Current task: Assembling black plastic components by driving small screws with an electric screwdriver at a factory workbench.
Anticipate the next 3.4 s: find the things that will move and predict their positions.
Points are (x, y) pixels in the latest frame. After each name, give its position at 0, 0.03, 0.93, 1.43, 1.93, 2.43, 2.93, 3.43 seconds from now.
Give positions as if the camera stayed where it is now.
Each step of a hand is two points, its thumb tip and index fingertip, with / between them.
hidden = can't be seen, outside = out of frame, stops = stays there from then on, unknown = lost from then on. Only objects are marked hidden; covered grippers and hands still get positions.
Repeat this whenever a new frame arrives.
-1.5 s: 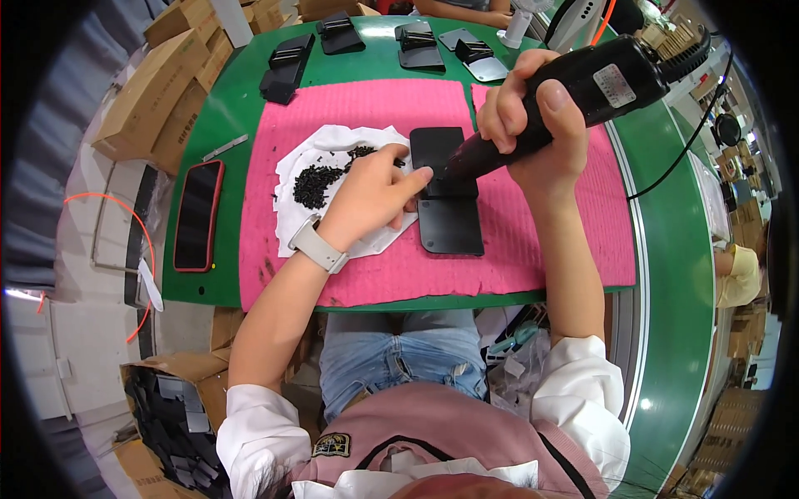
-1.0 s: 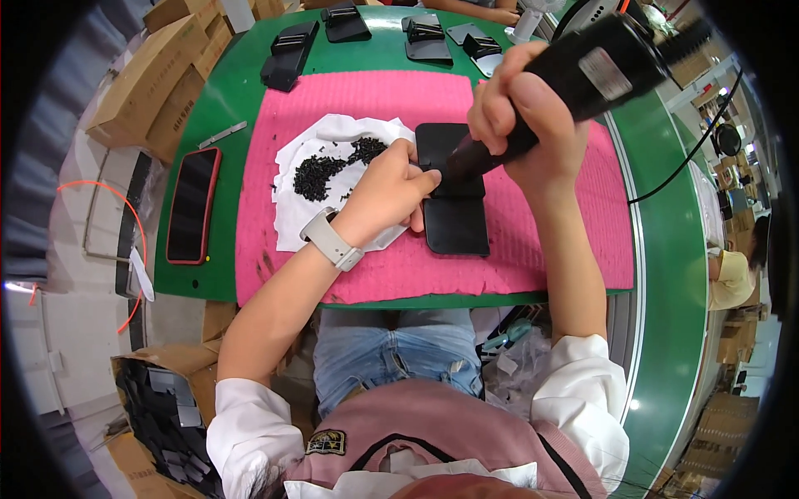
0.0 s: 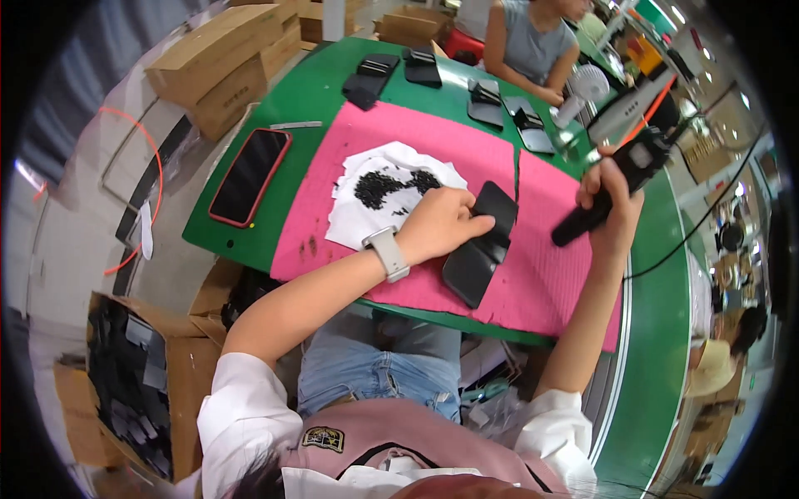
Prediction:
black electric screwdriver: (614, 185) (607, 189) (592, 212) stops
black hinged plastic stand: (486, 102) (486, 102) (475, 101) (390, 90) (346, 139) (339, 138) (364, 153) (452, 210)
small black cover plate: (361, 97) (361, 97) (361, 97) (361, 97) (380, 88) (404, 77) (368, 150) (457, 206)
left hand: (484, 225)/(464, 223) (481, 227)/(460, 223) (186, 454)/(190, 454) (304, 125)/(337, 132) (345, 139)/(353, 125) (327, 131)/(331, 125) (354, 148)/(356, 128) (434, 202)/(426, 175)
right hand: (601, 164)/(596, 152) (598, 163)/(597, 153) (492, 119)/(480, 86) (424, 123)/(408, 94) (378, 89)/(361, 74) (416, 73)/(417, 72) (389, 145)/(396, 130) (479, 200)/(474, 201)

